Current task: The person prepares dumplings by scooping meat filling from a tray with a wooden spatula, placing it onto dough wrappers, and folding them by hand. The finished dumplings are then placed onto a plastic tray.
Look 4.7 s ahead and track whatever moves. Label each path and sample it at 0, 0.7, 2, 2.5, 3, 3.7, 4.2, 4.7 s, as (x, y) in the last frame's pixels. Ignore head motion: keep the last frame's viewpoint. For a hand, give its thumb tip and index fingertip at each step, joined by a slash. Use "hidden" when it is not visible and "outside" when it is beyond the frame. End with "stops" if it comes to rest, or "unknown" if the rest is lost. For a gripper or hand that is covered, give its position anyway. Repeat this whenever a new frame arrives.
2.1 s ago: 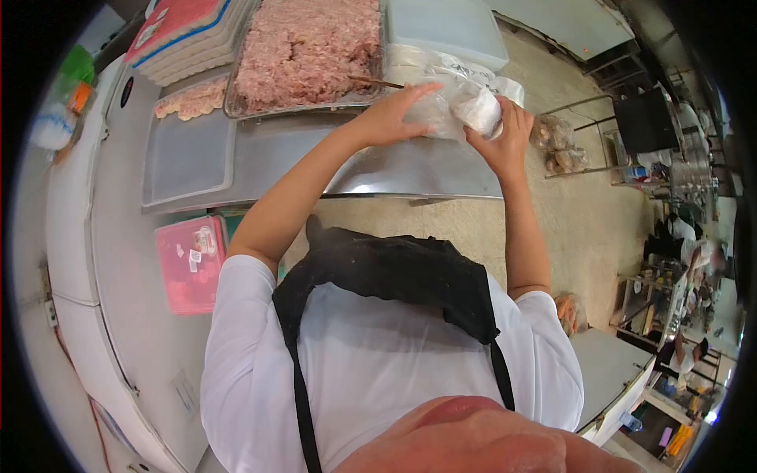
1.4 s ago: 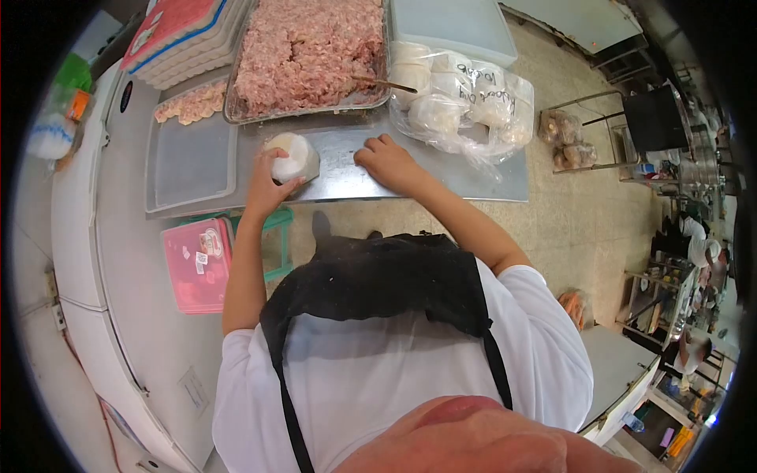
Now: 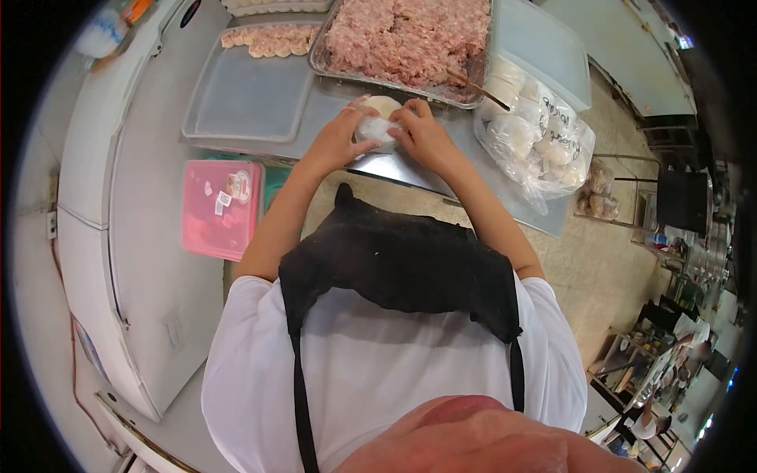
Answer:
stack of round dough wrappers: (378, 123) (378, 117) (377, 126) (383, 127) (379, 121) (367, 120) (363, 131) (363, 131)
smaller bunch of dough wrappers: hidden hidden hidden hidden hidden hidden (399, 104) (417, 93)
thin translucent plastic wrap: (377, 132) (362, 129) (361, 144) stops
left hand: (375, 143)/(374, 116) (354, 127)/(356, 98) (379, 150)/(378, 98) (364, 154)/(376, 96) (384, 154)/(374, 97) (371, 155)/(373, 100) (364, 140)/(364, 103) (411, 83)/(417, 70)
right hand: (396, 131)/(398, 122) (413, 144)/(421, 121) (407, 130)/(394, 117) (507, 145)/(516, 136) (391, 149)/(390, 107) (384, 152)/(381, 124) (402, 117)/(405, 108) (427, 82)/(428, 69)

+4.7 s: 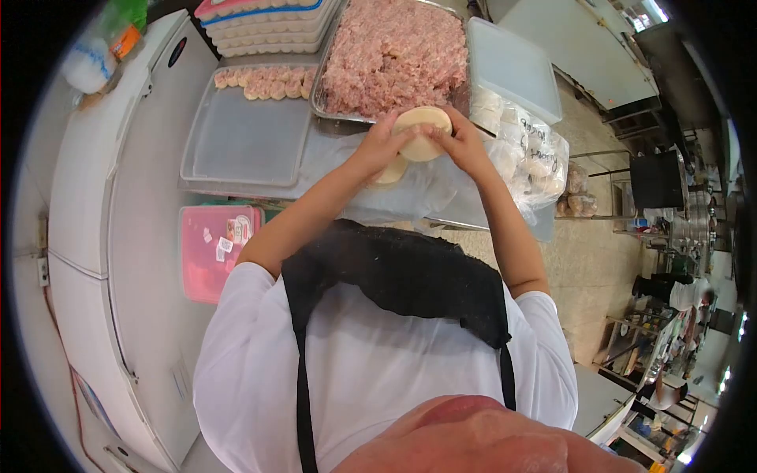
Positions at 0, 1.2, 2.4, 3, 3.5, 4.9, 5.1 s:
smaller bunch of dough wrappers: (421, 132) (457, 117) (383, 117) (463, 109) (434, 121) (394, 139) (455, 137)
left hand: (418, 125)/(418, 111) (363, 92)/(432, 101) (362, 87)/(413, 94) (373, 80)/(425, 92) (414, 107)/(430, 104) (371, 92)/(414, 99) (403, 152)/(410, 141)
right hand: (431, 122)/(428, 109) (446, 112)/(439, 82) (393, 131)/(387, 114) (458, 115)/(458, 98) (444, 106)/(440, 90) (396, 129)/(396, 109) (449, 122)/(452, 108)

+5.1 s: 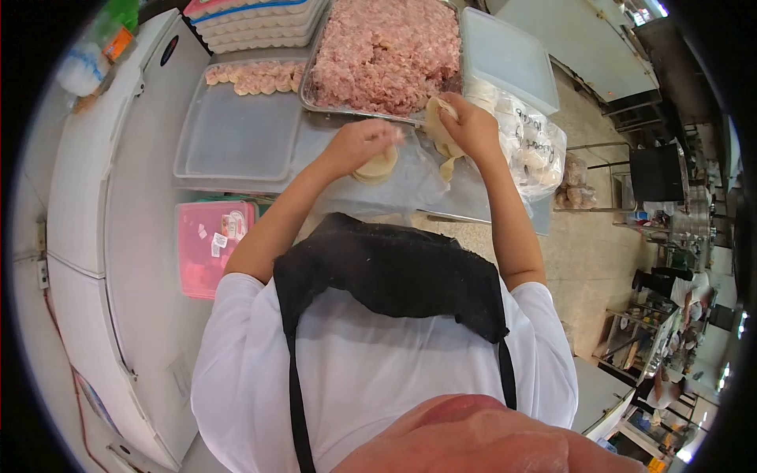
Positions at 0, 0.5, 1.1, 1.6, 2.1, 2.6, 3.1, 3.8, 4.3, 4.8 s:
stack of round dough wrappers: (375, 164) (376, 158) (340, 114) (382, 131) (413, 106) (352, 168) (369, 151) (365, 154) (370, 154) (373, 156)
smaller bunch of dough wrappers: (442, 127) (451, 159) (372, 164) (372, 164) (372, 164) hidden hidden hidden hidden hidden
thin translucent plastic wrap: (400, 183) (400, 183) (400, 183) (400, 183) (400, 183) (400, 183) (400, 183) (375, 167) (386, 177) (387, 175)
wooden spatula: (460, 111) (460, 111) (460, 111) (460, 111) (460, 111) (460, 111) (460, 111) (460, 111) (460, 111) (439, 98)
left hand: (391, 144)/(399, 132) (369, 160)/(372, 141) (324, 109)/(338, 98) (353, 69)/(419, 78) (343, 78)/(407, 82) (346, 88)/(407, 98) (326, 111)/(354, 124) (336, 126)/(342, 122) (361, 169)/(368, 145) (369, 143)/(367, 140)
right hand: (439, 112)/(442, 97) (436, 143)/(435, 130) (388, 123)/(393, 115) (390, 114)/(384, 93) (406, 110)/(395, 91) (369, 139)/(363, 114) (383, 128)/(384, 118) (407, 140)/(404, 137) (381, 144)/(385, 137) (449, 109)/(441, 100)

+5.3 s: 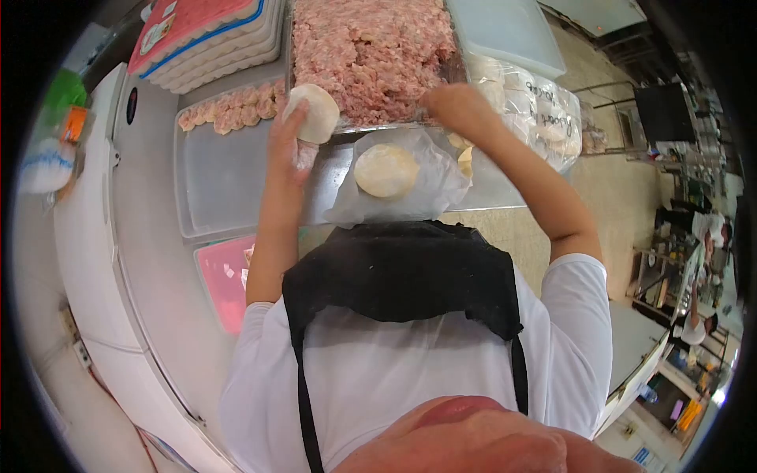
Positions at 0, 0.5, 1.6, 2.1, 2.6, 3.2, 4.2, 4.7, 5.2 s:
wooden spatula: (423, 104) (421, 115) (414, 91) (413, 118) (422, 89) (456, 81) (432, 89) (427, 112) (427, 112)
round dumpling wrapper: (311, 114) (301, 121) (316, 93) (319, 80) (370, 83) (418, 81) (322, 72) (323, 72) (305, 74)
left hand: (300, 104)/(304, 92) (288, 115)/(286, 109) (292, 81)/(308, 72) (270, 64)/(315, 56) (323, 59)/(357, 47) (438, 89)/(426, 44) (349, 81)/(346, 66) (351, 76)/(346, 60) (333, 82)/(330, 67)
right hand: (439, 105)/(443, 105) (444, 108)/(448, 108) (395, 96)/(393, 96) (439, 120)/(446, 117) (463, 102)/(452, 90) (516, 109)/(501, 100) (453, 114)/(444, 97) (460, 235)/(453, 234) (481, 247)/(470, 240)

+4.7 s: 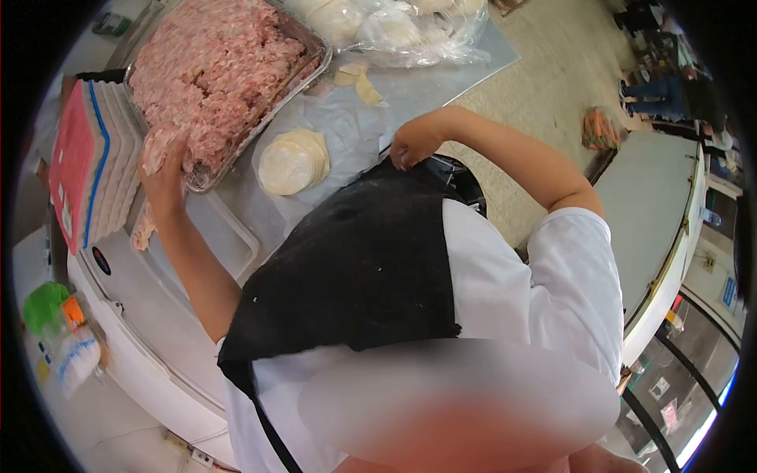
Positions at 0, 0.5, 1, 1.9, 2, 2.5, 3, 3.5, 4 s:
round dumpling wrapper: (160, 151) (148, 169) (146, 207) (143, 236) (142, 242) (140, 247) (146, 233) (150, 230) (181, 134)
left hand: (180, 132)/(170, 123) (168, 155)/(160, 144) (161, 190)/(160, 192) (154, 218)/(153, 221) (154, 224)/(152, 225) (155, 229)/(152, 231) (159, 218)/(154, 219) (166, 213)/(159, 215) (204, 133)/(175, 112)
right hand: (406, 167)/(402, 169) (438, 164)/(424, 163) (345, 192)/(336, 196) (367, 207)/(356, 207) (369, 208)/(359, 206) (375, 207)/(369, 205) (353, 191)/(360, 192) (329, 142)/(338, 149) (293, 75)/(283, 74)

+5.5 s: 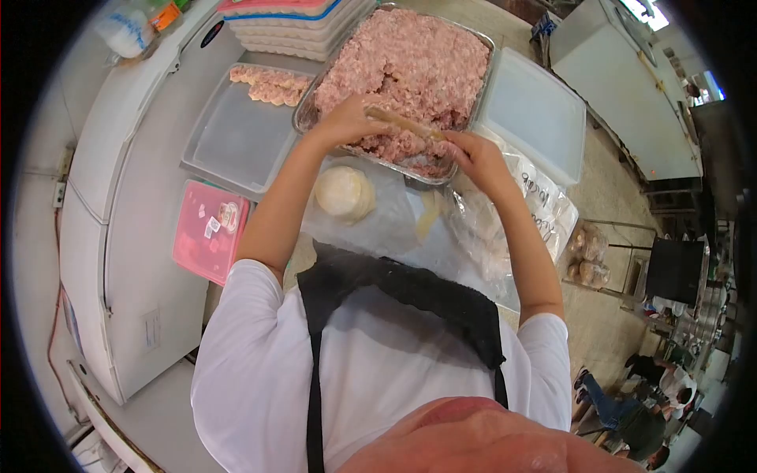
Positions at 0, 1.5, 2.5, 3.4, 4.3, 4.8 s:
wooden spatula: (413, 125) (381, 140) (457, 142) (433, 136) (414, 165) (401, 151)
round dumpling wrapper: (369, 115) (330, 97) (386, 107) (350, 138) hidden hidden
round dumpling wrapper: hidden hidden hidden hidden (313, 129) (297, 102)
left hand: (389, 132)/(383, 106) (343, 120)/(351, 104) (383, 107)/(392, 102) (357, 153)/(362, 133) (306, 117)/(319, 113) (286, 87)/(297, 83)
right hand: (453, 144)/(450, 134) (398, 168)/(413, 157) (477, 172)/(475, 157) (464, 152)/(453, 141) (433, 166)/(440, 171) (411, 151)/(424, 156)

